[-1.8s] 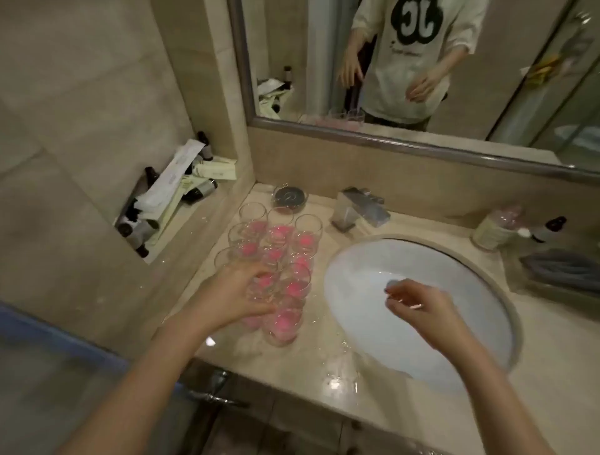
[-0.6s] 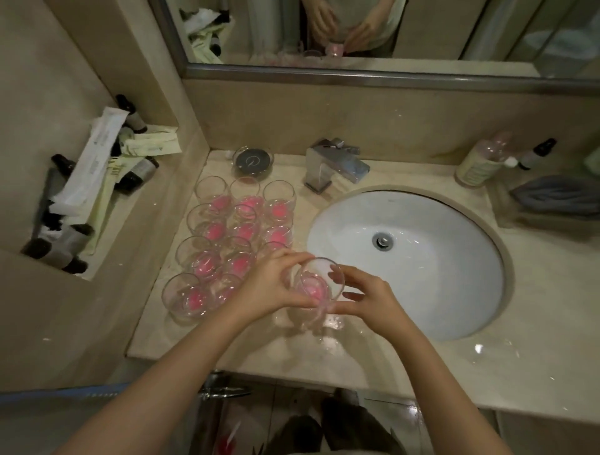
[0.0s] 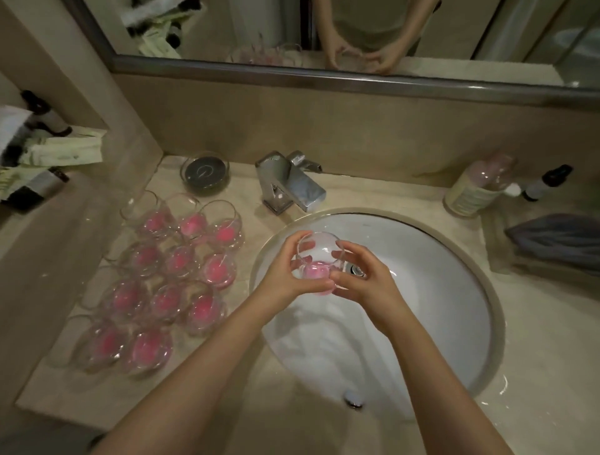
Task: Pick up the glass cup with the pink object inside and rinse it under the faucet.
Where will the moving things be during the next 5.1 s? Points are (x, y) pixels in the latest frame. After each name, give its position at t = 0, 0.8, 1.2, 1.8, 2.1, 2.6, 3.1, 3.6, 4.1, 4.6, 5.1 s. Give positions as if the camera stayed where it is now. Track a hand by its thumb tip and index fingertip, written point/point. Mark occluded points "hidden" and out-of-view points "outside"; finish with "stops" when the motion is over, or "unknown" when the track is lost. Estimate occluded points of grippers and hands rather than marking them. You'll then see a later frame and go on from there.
clear glass cup: (319, 262) (316, 233) (314, 226) (316, 227) (321, 232) (328, 232) (334, 229) (336, 222) (330, 227) (328, 234) (328, 234)
left hand: (335, 288)/(314, 236) (330, 250)/(309, 216) (327, 244)/(309, 210) (329, 245)/(309, 212) (328, 242)/(314, 214) (328, 236)/(333, 234) (330, 222)/(342, 225) (337, 225)/(344, 206) (330, 231)/(342, 214) (327, 228)/(338, 228) (327, 230)/(332, 231)
right hand: (328, 275)/(335, 243) (308, 165)/(308, 159) (314, 165)/(311, 160) (326, 174)/(321, 180) (342, 219)/(318, 228) (334, 222)/(329, 219) (338, 223)/(334, 219) (336, 231)/(336, 216) (334, 226)/(328, 222) (334, 226)/(328, 232) (331, 235)/(330, 225)

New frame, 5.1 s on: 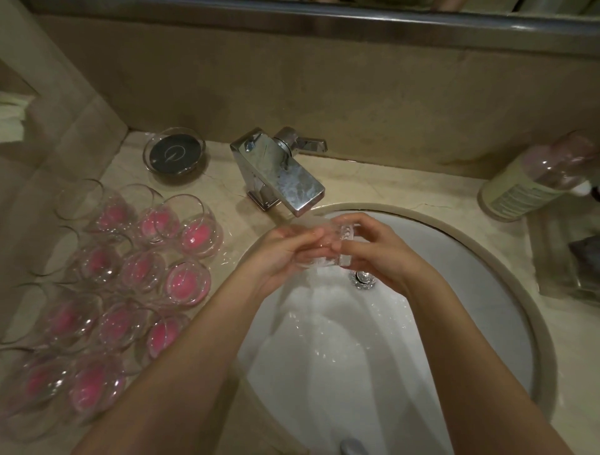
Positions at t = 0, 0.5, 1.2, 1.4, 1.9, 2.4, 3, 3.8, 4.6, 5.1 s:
clear glass cup: (326, 244) (325, 245) (318, 246) (313, 249) (310, 250) (315, 255) (314, 256) (313, 255) (311, 254) (308, 256)
left hand: (326, 236)/(333, 237) (325, 245)/(336, 237) (316, 227)/(304, 214) (315, 226)/(299, 210) (309, 229)/(302, 208) (311, 232)/(307, 216) (306, 234)/(310, 212) (312, 234)/(309, 214) (309, 232)/(304, 210) (315, 232)/(304, 208)
right hand: (332, 242)/(330, 226) (334, 225)/(324, 234) (336, 234)/(316, 237) (326, 234)/(323, 210) (319, 234)/(321, 207) (332, 233)/(325, 211) (326, 234)/(327, 209) (318, 232)/(312, 210) (315, 229)/(312, 204) (313, 230)/(314, 207)

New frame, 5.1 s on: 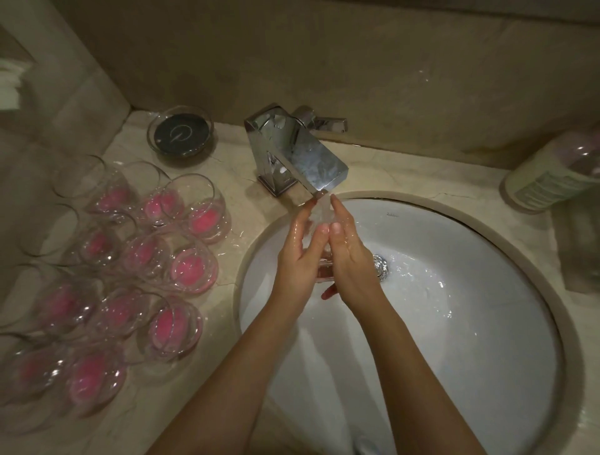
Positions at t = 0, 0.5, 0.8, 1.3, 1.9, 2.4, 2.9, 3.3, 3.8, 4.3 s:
clear glass cup: (324, 244) (322, 256) (323, 261) (322, 260) (349, 317) (476, 358) outside outside outside outside
left hand: (332, 219)/(320, 193) (331, 248)/(323, 231) (339, 255)/(320, 229) (340, 257)/(320, 231) (362, 275)/(351, 304) (482, 348)/(454, 291) outside outside outside outside
right hand: (331, 216)/(332, 192) (362, 192)/(358, 181) (352, 124)/(356, 113) (332, 137)/(339, 119) (369, 269)/(351, 292) (514, 327)/(496, 310) outside outside outside outside

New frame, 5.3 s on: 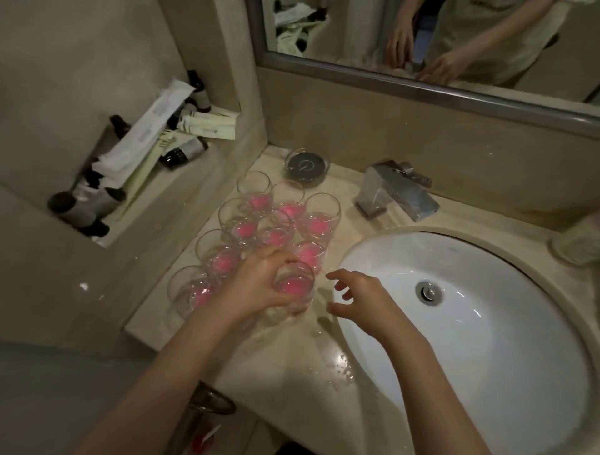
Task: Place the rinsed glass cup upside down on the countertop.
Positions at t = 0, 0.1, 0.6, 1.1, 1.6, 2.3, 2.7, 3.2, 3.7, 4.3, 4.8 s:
clear glass cup: (293, 284) (295, 285) (300, 290) (394, 284) (410, 257) (409, 249) (409, 244) (412, 247) (413, 243) (418, 246) (416, 248)
left hand: (301, 302)/(295, 265) (306, 308)/(299, 261) (307, 314)/(307, 260) (417, 300)/(399, 251) (432, 276)/(411, 234) (430, 268)/(407, 226) (425, 263)/(409, 224) (430, 262)/(413, 225) (426, 260)/(430, 250) (434, 253)/(435, 248) (429, 245)/(430, 247)
right hand: (327, 304)/(324, 272) (317, 306)/(315, 272) (303, 315)/(312, 277) (406, 303)/(406, 273) (439, 259)/(429, 244) (424, 176)/(417, 170) (427, 171)/(417, 166) (438, 239)/(410, 239) (434, 235)/(423, 226) (431, 231)/(415, 240) (430, 242)/(421, 237)

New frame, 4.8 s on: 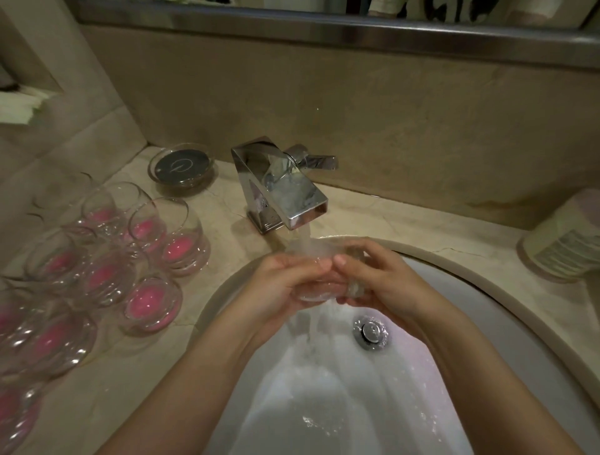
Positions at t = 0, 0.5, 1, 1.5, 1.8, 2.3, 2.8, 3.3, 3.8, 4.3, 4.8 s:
clear glass cup: (328, 271) (324, 264) (322, 264) (320, 270) (311, 274) (307, 274) (311, 287) stops
left hand: (330, 265)/(342, 267) (324, 253)/(336, 253) (337, 267)/(337, 262) (327, 258)/(330, 258) (319, 255)/(311, 243) (320, 251)/(310, 224) (316, 259)/(317, 233) (308, 248)/(303, 230) (309, 244)/(313, 229) (310, 257)/(307, 233) (315, 247)/(317, 229)
right hand: (333, 260)/(328, 252) (324, 273)/(329, 242) (342, 247)/(328, 250) (327, 266)/(323, 255) (332, 264)/(328, 268) (325, 262)/(320, 227) (329, 261)/(321, 229) (335, 248)/(320, 224) (335, 250)/(323, 223) (334, 250)/(323, 224) (332, 250)/(324, 217)

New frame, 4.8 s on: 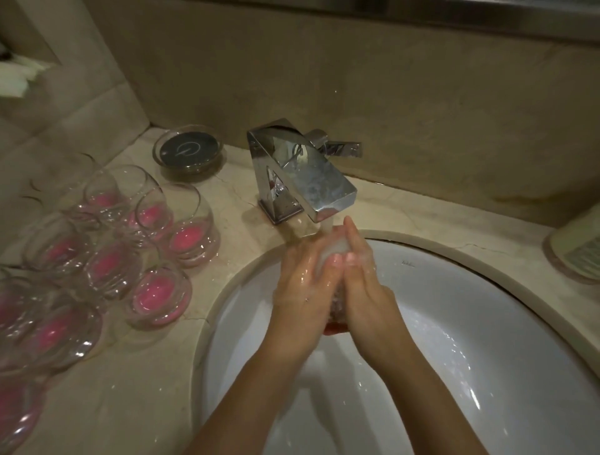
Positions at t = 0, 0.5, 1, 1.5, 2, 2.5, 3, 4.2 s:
clear glass cup: (335, 280) (336, 280) (324, 281) (327, 288) (322, 282) (321, 288) (339, 353) outside
left hand: (337, 241)/(338, 222) (350, 253)/(353, 225) (343, 255)/(325, 232) (350, 279)/(326, 256) (344, 273)/(325, 249) (343, 273)/(327, 257) (374, 295)/(341, 318) outside
right hand: (356, 245)/(347, 208) (360, 252)/(349, 213) (351, 258)/(349, 219) (384, 218)/(364, 224) (361, 145)/(354, 149) (370, 156)/(352, 167) (358, 279)/(356, 329) outside

